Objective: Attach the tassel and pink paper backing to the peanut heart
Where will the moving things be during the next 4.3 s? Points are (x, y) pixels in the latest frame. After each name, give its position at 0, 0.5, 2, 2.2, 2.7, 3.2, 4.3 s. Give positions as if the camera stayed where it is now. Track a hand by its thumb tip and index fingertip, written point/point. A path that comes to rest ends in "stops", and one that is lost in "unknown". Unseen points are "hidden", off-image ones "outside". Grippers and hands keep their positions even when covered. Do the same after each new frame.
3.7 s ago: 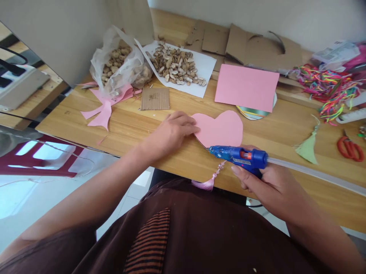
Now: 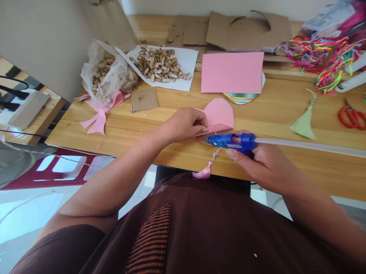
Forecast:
blue hot glue gun: (234, 142) (234, 142) (248, 149) (256, 150) (293, 146) (287, 140) (260, 145)
left hand: (203, 130)/(203, 132) (201, 129)/(204, 133) (201, 133)/(207, 137) (203, 134)/(207, 138) (197, 150)/(215, 142) (198, 150)/(216, 141) (205, 138)/(205, 139)
right hand: (228, 151)/(231, 155) (227, 152)/(234, 158) (241, 158)/(250, 168) (248, 161)/(254, 170) (291, 151)/(273, 153) (286, 142)/(270, 146) (254, 153)/(247, 160)

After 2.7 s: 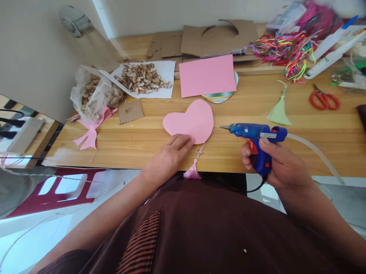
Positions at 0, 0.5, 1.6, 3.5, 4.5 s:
blue hot glue gun: (259, 134) (254, 129) (233, 137) (220, 136) (226, 137)
left hand: (182, 150)/(197, 141) (184, 150)/(199, 140) (188, 138)/(189, 140) (183, 136)/(186, 139) (186, 136)/(188, 138)
right hand: (256, 138)/(246, 143) (251, 131)/(242, 137) (227, 146)/(226, 153) (213, 146)/(224, 155) (218, 146)/(229, 155)

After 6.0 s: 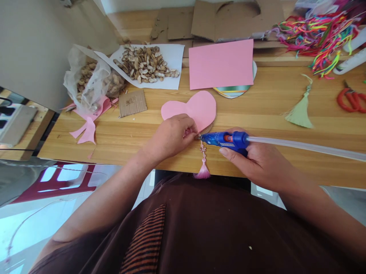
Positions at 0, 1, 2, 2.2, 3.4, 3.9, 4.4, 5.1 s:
blue hot glue gun: (229, 140) (235, 139) (240, 137) (242, 135) (279, 124) (264, 124) (251, 122) (250, 121)
left hand: (192, 132)/(193, 135) (192, 133)/(195, 136) (189, 143)/(204, 136) (189, 142)/(203, 138) (197, 132)/(209, 118) (208, 125)/(209, 111) stops
right hand: (222, 150)/(223, 152) (229, 149)/(228, 149) (233, 145)/(230, 144) (235, 143)/(236, 146) (271, 128)/(260, 140) (254, 127)/(250, 141) (242, 128)/(246, 137) (241, 126)/(246, 135)

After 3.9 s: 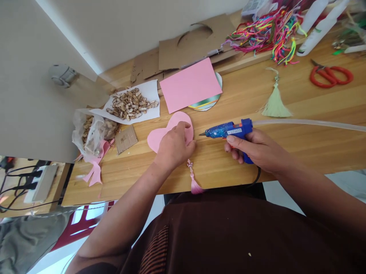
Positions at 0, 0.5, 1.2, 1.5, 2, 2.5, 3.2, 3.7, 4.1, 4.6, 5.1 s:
blue hot glue gun: (232, 131) (221, 132) (219, 131) (218, 131) (218, 135) (222, 137) (247, 137) (261, 154) (163, 170) (85, 122) (118, 141)
left hand: (191, 142)/(188, 128) (190, 141)/(189, 129) (190, 141)/(189, 129) (190, 143)/(190, 131) (182, 141)/(189, 135) (185, 144)/(193, 139) (183, 146)/(194, 138) (184, 157)/(192, 136) (154, 192)/(157, 190) (104, 219)/(113, 220) (128, 221)/(140, 222)
right hand: (223, 137)/(229, 149) (215, 139)/(222, 146) (213, 138)/(221, 145) (213, 138)/(222, 146) (213, 142)/(227, 151) (216, 145)/(223, 155) (240, 145)/(235, 153) (254, 163)/(246, 161) (166, 176)/(156, 177) (73, 137)/(96, 133) (130, 150)/(118, 130)

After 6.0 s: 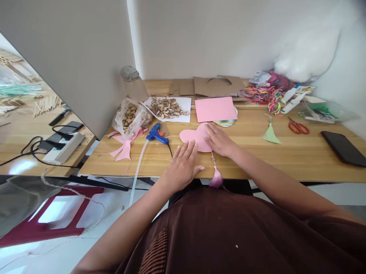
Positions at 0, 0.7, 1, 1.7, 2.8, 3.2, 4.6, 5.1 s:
peanut heart with pink paper backing and tassel: (198, 139) (198, 139) (198, 139) (198, 139) (198, 139) (198, 139) (201, 139) (223, 131)
left hand: (201, 167)/(197, 146) (201, 142)/(199, 131) (205, 144)/(199, 132) (204, 146)/(201, 135) (200, 157)/(209, 149) (206, 151)/(209, 147) (206, 150)/(191, 131) (216, 153)/(201, 127)
right hand: (205, 138)/(205, 126) (206, 133)/(203, 123) (206, 133)/(204, 126) (274, 135)/(269, 150) (221, 154)/(216, 144) (218, 146)/(212, 143) (210, 132)/(211, 133) (235, 128)/(240, 126)

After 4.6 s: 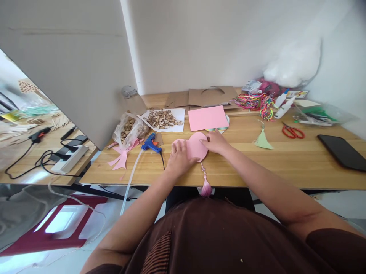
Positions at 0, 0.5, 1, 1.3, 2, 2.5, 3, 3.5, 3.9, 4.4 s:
peanut heart with pink paper backing and tassel: (193, 148) (206, 139) (212, 135) (215, 139) (245, 120) (226, 128) (214, 133) (231, 129) (236, 133) (233, 134)
left hand: (197, 158)/(183, 140) (201, 160)/(187, 136) (198, 146)/(199, 137) (184, 126)/(186, 117) (211, 159)/(205, 153) (214, 146)/(212, 144) (221, 153)/(212, 146) (216, 155)/(207, 152) (217, 158)/(212, 153) (207, 153)/(200, 164)
right hand: (201, 140)/(203, 141) (217, 136)/(221, 134) (216, 174)/(215, 156) (270, 142)/(254, 141) (263, 139)/(257, 144) (245, 146)/(241, 153) (232, 154)/(228, 152) (250, 146)/(245, 147) (252, 150)/(249, 152) (249, 151)/(247, 153)

